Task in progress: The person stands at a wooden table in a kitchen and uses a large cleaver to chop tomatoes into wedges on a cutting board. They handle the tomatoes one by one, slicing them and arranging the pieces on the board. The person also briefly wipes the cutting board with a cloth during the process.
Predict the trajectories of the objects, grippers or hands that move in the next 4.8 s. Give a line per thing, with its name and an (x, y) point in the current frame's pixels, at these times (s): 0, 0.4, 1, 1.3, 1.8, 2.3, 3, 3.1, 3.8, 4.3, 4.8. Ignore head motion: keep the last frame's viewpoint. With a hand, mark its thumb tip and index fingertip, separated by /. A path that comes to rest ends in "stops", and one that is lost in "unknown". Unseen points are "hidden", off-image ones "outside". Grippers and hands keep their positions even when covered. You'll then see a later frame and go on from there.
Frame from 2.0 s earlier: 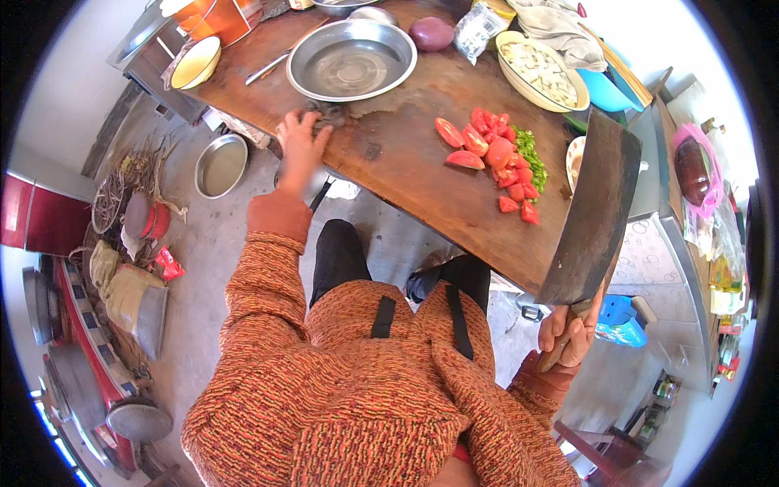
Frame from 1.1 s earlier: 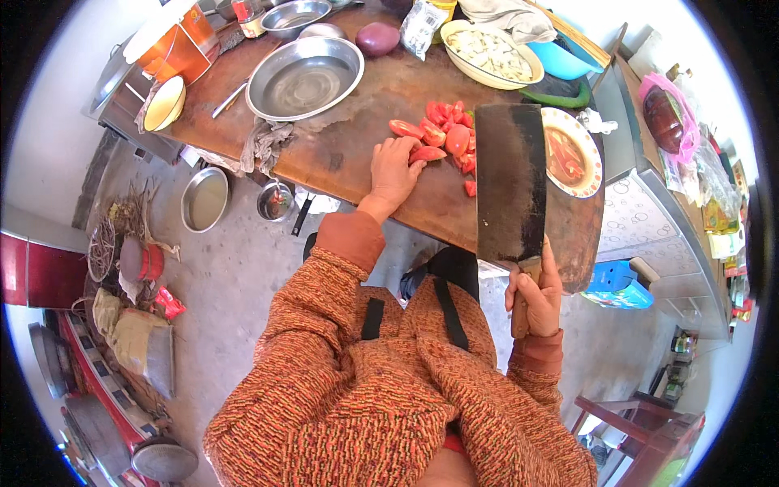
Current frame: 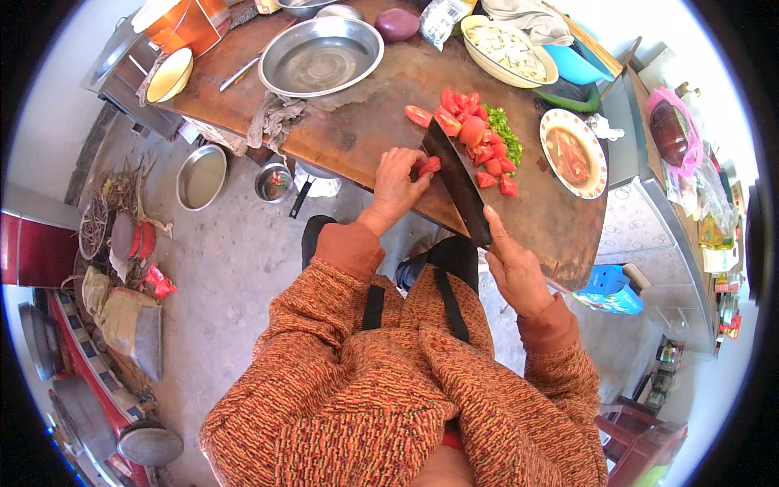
large dark cleaver: (456, 180) (466, 173) (456, 182) (498, 168) (484, 169) (434, 177) (416, 177) (404, 170) (556, 162) (527, 168) (452, 176)
red tomato wedge: (419, 116) (419, 116) (419, 116) (429, 121) (412, 133) (394, 165) (385, 176) hidden hidden hidden hidden
tomato half: (472, 130) (472, 130) (472, 130) (472, 130) (472, 130) (472, 130) (472, 130) (472, 130) (469, 128) (429, 125) (385, 160)
left hand: (428, 172)/(424, 160) (426, 176)/(422, 162) (424, 174)/(426, 165) (433, 133)/(431, 116) (403, 145)/(401, 133) (396, 173)/(393, 164) (393, 177)/(390, 170) (390, 177)/(389, 170) (465, 141)/(470, 115) (431, 133)/(429, 121) (387, 175)/(379, 155)
right hand: (492, 258)/(491, 208) (505, 257)/(507, 207) (489, 254)/(493, 201) (516, 251)/(530, 202) (503, 256)/(519, 204) (474, 258)/(472, 205) (465, 250)/(452, 197) (457, 246)/(440, 195) (539, 244)/(574, 206) (517, 255)/(549, 212) (482, 247)/(489, 196)

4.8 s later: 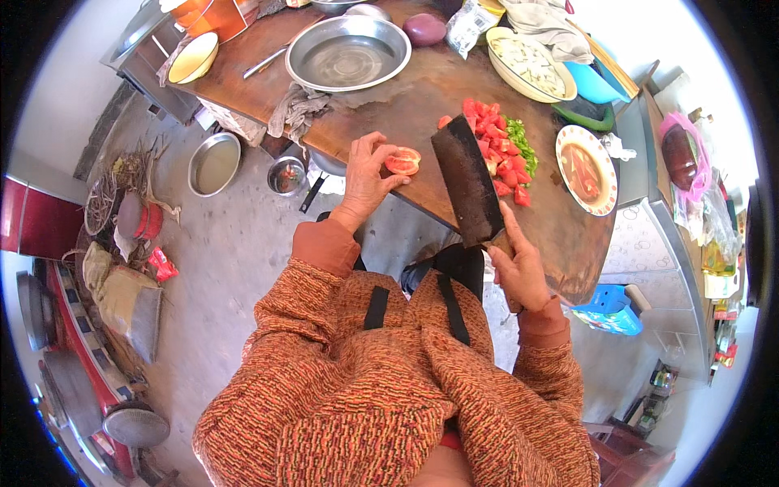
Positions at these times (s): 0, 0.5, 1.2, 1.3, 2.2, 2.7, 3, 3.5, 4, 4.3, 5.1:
large dark cleaver: (467, 181) (436, 168) (446, 155) (443, 165) (432, 157) (550, 152) (559, 172) (558, 178) (514, 184) (476, 191) (471, 211)
small tomato chunk with pale core: hidden hidden hidden hidden (487, 166) (487, 166) (487, 166) (468, 178) (446, 192) (439, 187) (435, 185)
left hand: (403, 176)/(397, 155) (401, 173)/(400, 163) (404, 176)/(397, 165) (405, 179)/(399, 166) (408, 180)/(400, 168) (464, 182)/(464, 151) (480, 177)/(478, 155) (481, 192)/(484, 182) (443, 200)/(444, 185) (431, 201)/(427, 181) (434, 192)/(431, 181)
right hand: (492, 254)/(502, 203) (486, 242)/(479, 196) (489, 235)/(490, 181) (481, 244)/(482, 191) (460, 225)/(467, 171) (539, 245)/(572, 203) (544, 260)/(577, 222) (542, 265)/(574, 226) (514, 278)/(540, 232) (496, 276)/(511, 226) (495, 291)/(506, 241)

